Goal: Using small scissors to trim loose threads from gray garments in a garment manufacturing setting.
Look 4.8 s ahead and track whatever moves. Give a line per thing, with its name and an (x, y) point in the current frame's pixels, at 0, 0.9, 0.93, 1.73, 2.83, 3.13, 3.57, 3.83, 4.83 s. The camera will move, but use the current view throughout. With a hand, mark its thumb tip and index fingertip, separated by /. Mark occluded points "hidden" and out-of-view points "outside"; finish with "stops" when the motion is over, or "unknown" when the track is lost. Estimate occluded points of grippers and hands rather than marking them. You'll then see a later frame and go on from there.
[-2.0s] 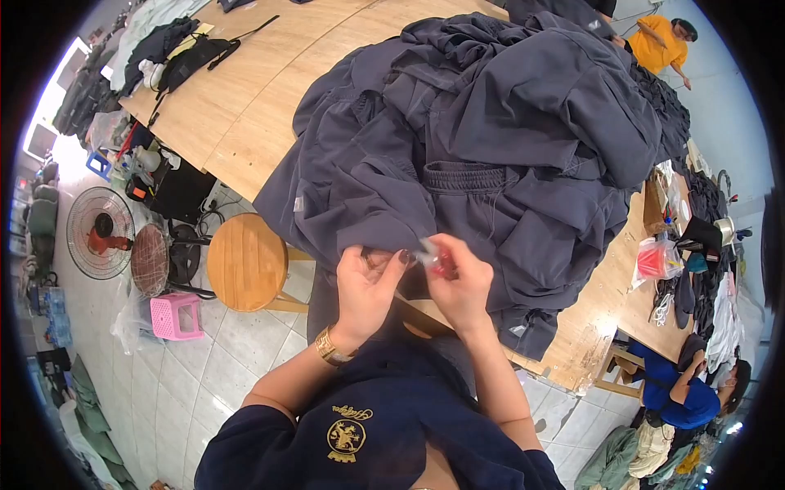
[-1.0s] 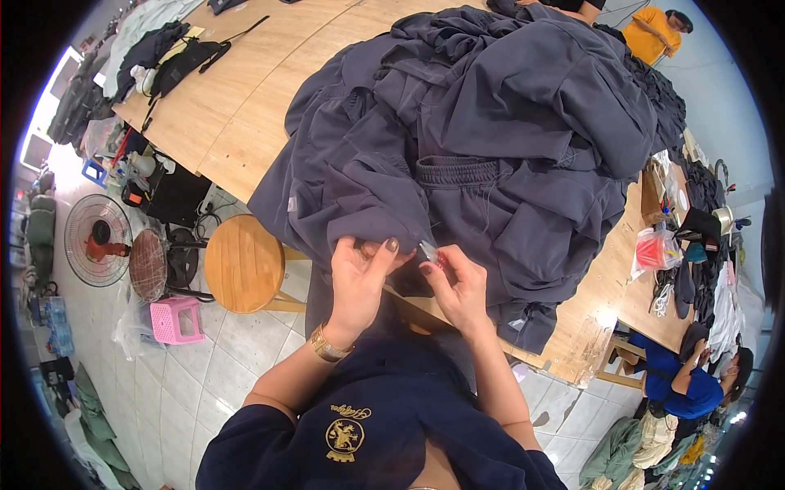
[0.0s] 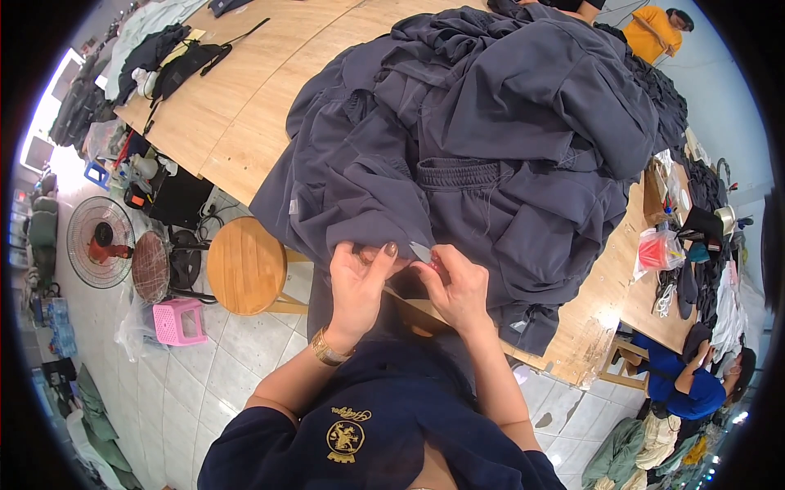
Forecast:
small red-handled thread snips: (427, 256) (478, 228) (479, 229) (495, 242) (449, 252) (444, 257) (448, 255) (449, 265) (479, 226)
gray pants with elastic cuffs: (359, 207) (363, 205) (363, 204) (368, 203) (366, 202) (364, 203) (363, 203) (365, 201) (374, 200)
left hand: (390, 247)/(383, 229) (376, 241)/(350, 212) (378, 238)/(355, 205) (374, 216)/(380, 219) (406, 229)/(400, 216) (409, 232)/(405, 212) (411, 235)/(410, 211) (408, 228)/(415, 204) (407, 223)/(412, 221)
right hand: (414, 266)/(434, 260) (442, 237)/(461, 241) (442, 237)/(461, 242) (461, 231)/(480, 239) (433, 264)/(457, 259) (430, 266)/(457, 262) (433, 263)/(457, 258) (419, 264)/(445, 259) (471, 231)/(460, 241)

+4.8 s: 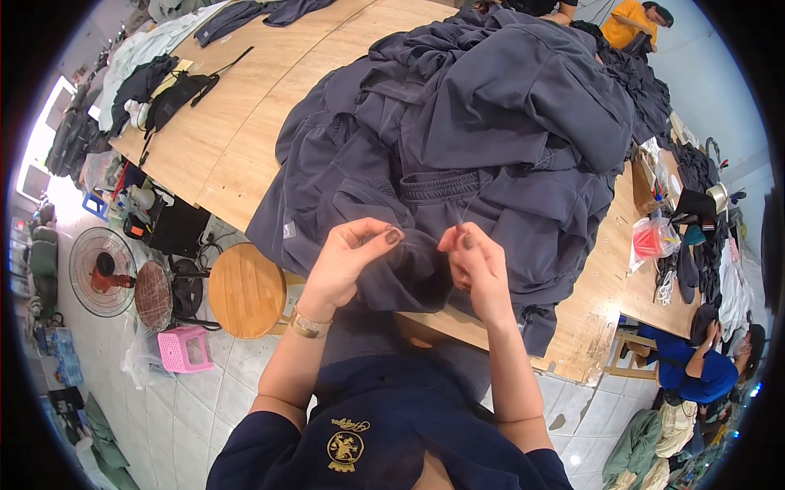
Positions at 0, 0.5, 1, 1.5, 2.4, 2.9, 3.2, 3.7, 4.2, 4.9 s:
small red-handled thread snips: (460, 234) (418, 251) (422, 256) (435, 248) (469, 232) (431, 251) (430, 252) (426, 252) (430, 251) (438, 250)
left hand: (392, 237)/(396, 235) (386, 232)/(395, 226) (400, 236)/(410, 234) (397, 229)/(405, 229) (398, 244)/(392, 199) (398, 245)/(389, 200) (401, 246)/(390, 200) (400, 244)/(389, 200) (390, 236)/(390, 208) (393, 239)/(394, 210)
right hand: (452, 239)/(444, 250) (415, 267)/(436, 261) (421, 270)/(437, 259) (437, 256)/(441, 249) (452, 234)/(452, 242) (423, 263)/(442, 261) (422, 264)/(442, 259) (420, 266)/(441, 259) (420, 264)/(443, 254) (424, 262)/(446, 251)

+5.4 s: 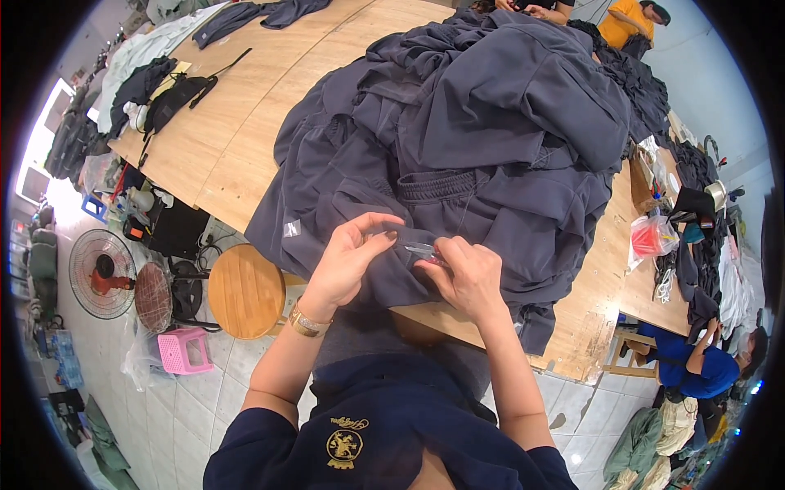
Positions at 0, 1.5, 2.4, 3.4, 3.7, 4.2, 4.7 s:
small red-handled thread snips: (424, 252) hidden (422, 250) (421, 253) (420, 253) (420, 254) (465, 226)
left hand: (390, 233)/(398, 223) (406, 255)/(411, 224) (401, 255)/(409, 227) (402, 259)/(413, 227) (399, 261)/(413, 230) (390, 260)/(412, 232) (386, 257)/(410, 230)

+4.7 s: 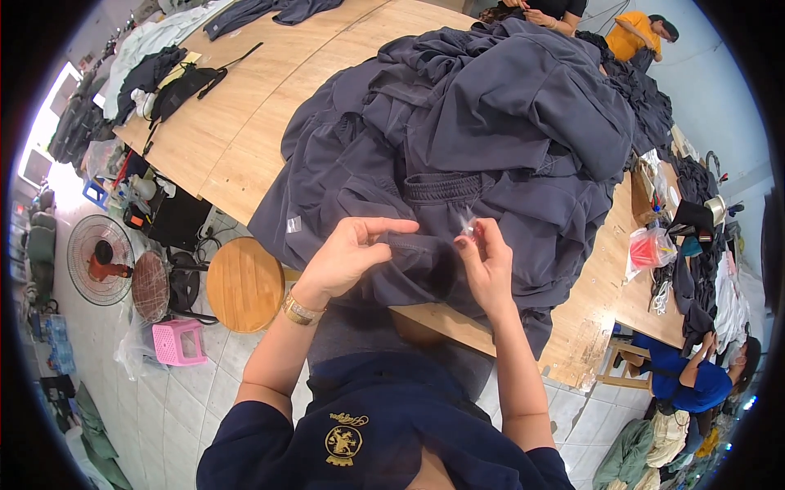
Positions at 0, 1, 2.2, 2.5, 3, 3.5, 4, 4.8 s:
small red-handled thread snips: (469, 228) (445, 240) (475, 231) (442, 238) (482, 230) (481, 227) (466, 227) (412, 227)
gray pants with elastic cuffs: (362, 212) (363, 210) (365, 224) (353, 233) (359, 247) (357, 241) (331, 227) (329, 243)
left hand: (390, 255)/(415, 229) (399, 245)/(406, 223) (356, 219)/(364, 201) (319, 234)/(332, 218) (345, 317)/(353, 265) (336, 301)/(338, 251) (239, 232)/(215, 201) (283, 284)/(309, 267)
right hand: (452, 240)/(464, 234) (427, 245)/(435, 243) (456, 234)/(469, 245) (411, 251)/(434, 252) (449, 239)/(463, 247) (444, 232)/(460, 242) (439, 227)/(449, 229) (384, 243)/(401, 230)

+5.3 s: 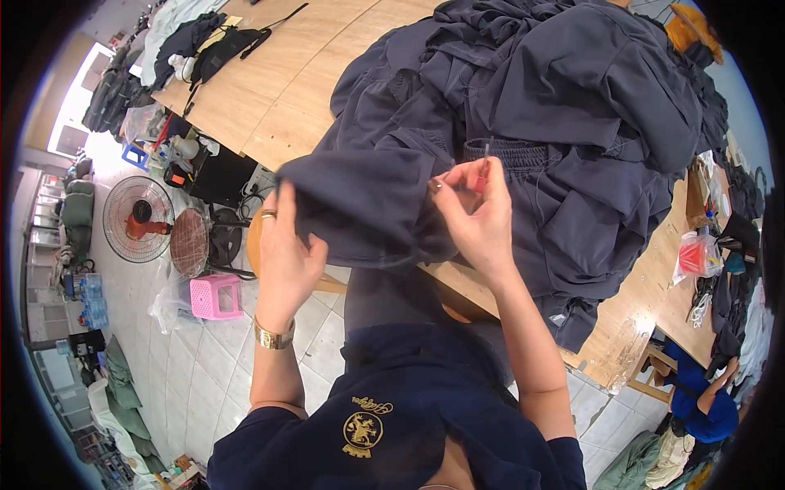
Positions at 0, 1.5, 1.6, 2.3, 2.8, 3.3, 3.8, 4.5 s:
small red-handled thread snips: (483, 174) (480, 198) (492, 198) (518, 181) (485, 213) (454, 223) stops
gray pants with elastic cuffs: (370, 196) (391, 177) (387, 182) (399, 180) (392, 189) (404, 185) stops
left hand: (303, 237)/(290, 182) (332, 142)/(367, 132) (347, 140)/(375, 133) (392, 165)/(415, 164) (411, 207)/(405, 175) (418, 205)/(401, 160) stops
right hand: (436, 184)/(460, 178) (441, 206)/(466, 203) (451, 198)/(471, 200) (470, 189)/(493, 197) (466, 211)/(476, 219) (447, 234)/(463, 237) stops

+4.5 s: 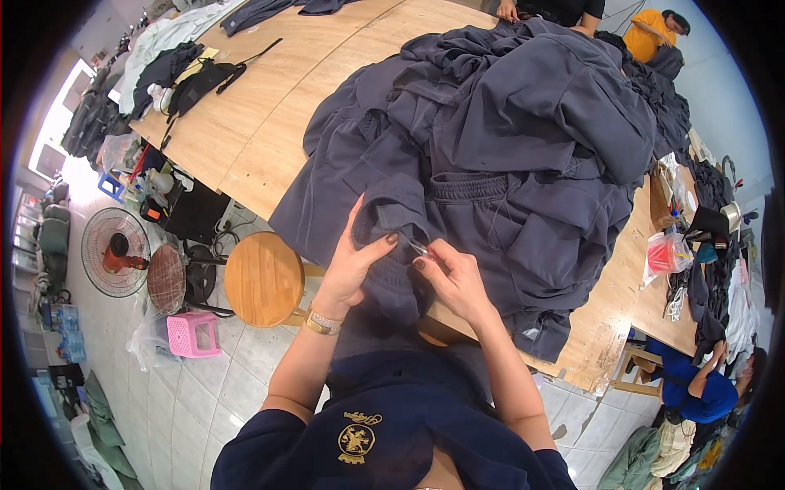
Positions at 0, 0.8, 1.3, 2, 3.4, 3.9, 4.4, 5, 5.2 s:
small red-handled thread snips: (423, 251) (432, 246) (430, 261) (457, 248) (476, 240) (467, 248) (465, 243) (508, 223) (503, 218)
gray pants with elastic cuffs: (375, 220) (373, 223) (367, 234) (372, 227) (375, 234) (370, 232) (366, 236) (380, 233) (381, 235)
left hand: (392, 239)/(374, 198) (390, 240)/(373, 197) (356, 232)/(365, 198) (396, 255)/(388, 196) (365, 243)/(358, 208) (401, 270)/(381, 259) (358, 278)/(339, 270) (335, 228)/(329, 251) (331, 223)/(336, 243)
right hand: (415, 261)/(431, 263) (425, 250)/(435, 260) (404, 273)/(424, 258) (425, 254)/(447, 250) (461, 248)/(467, 256) (448, 253)/(458, 251) (439, 248)/(457, 247) (462, 223)/(486, 236) (462, 219)/(485, 230)

